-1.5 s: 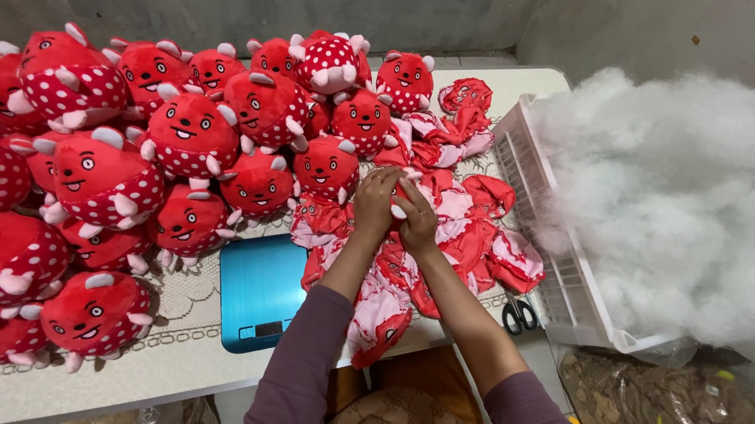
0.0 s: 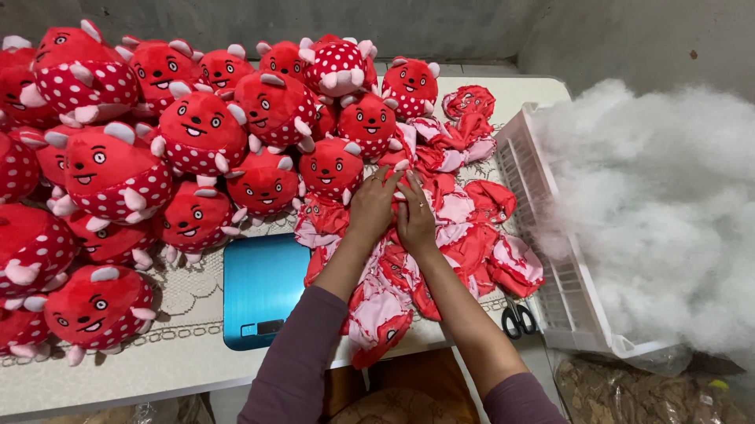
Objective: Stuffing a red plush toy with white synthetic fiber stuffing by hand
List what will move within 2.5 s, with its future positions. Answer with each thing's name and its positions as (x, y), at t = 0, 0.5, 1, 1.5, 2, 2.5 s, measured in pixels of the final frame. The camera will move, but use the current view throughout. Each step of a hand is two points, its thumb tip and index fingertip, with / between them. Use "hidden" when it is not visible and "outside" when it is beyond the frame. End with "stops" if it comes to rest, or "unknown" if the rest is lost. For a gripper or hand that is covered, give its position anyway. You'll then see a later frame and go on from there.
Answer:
left hand: (389, 193)/(401, 172) (389, 193)/(403, 172) (393, 196)/(396, 158) (391, 185)/(395, 174) (388, 189)/(393, 170) (388, 189)/(394, 163)
right hand: (401, 201)/(397, 184) (411, 202)/(402, 197) (402, 208)/(413, 178) (399, 202)/(405, 178) stops

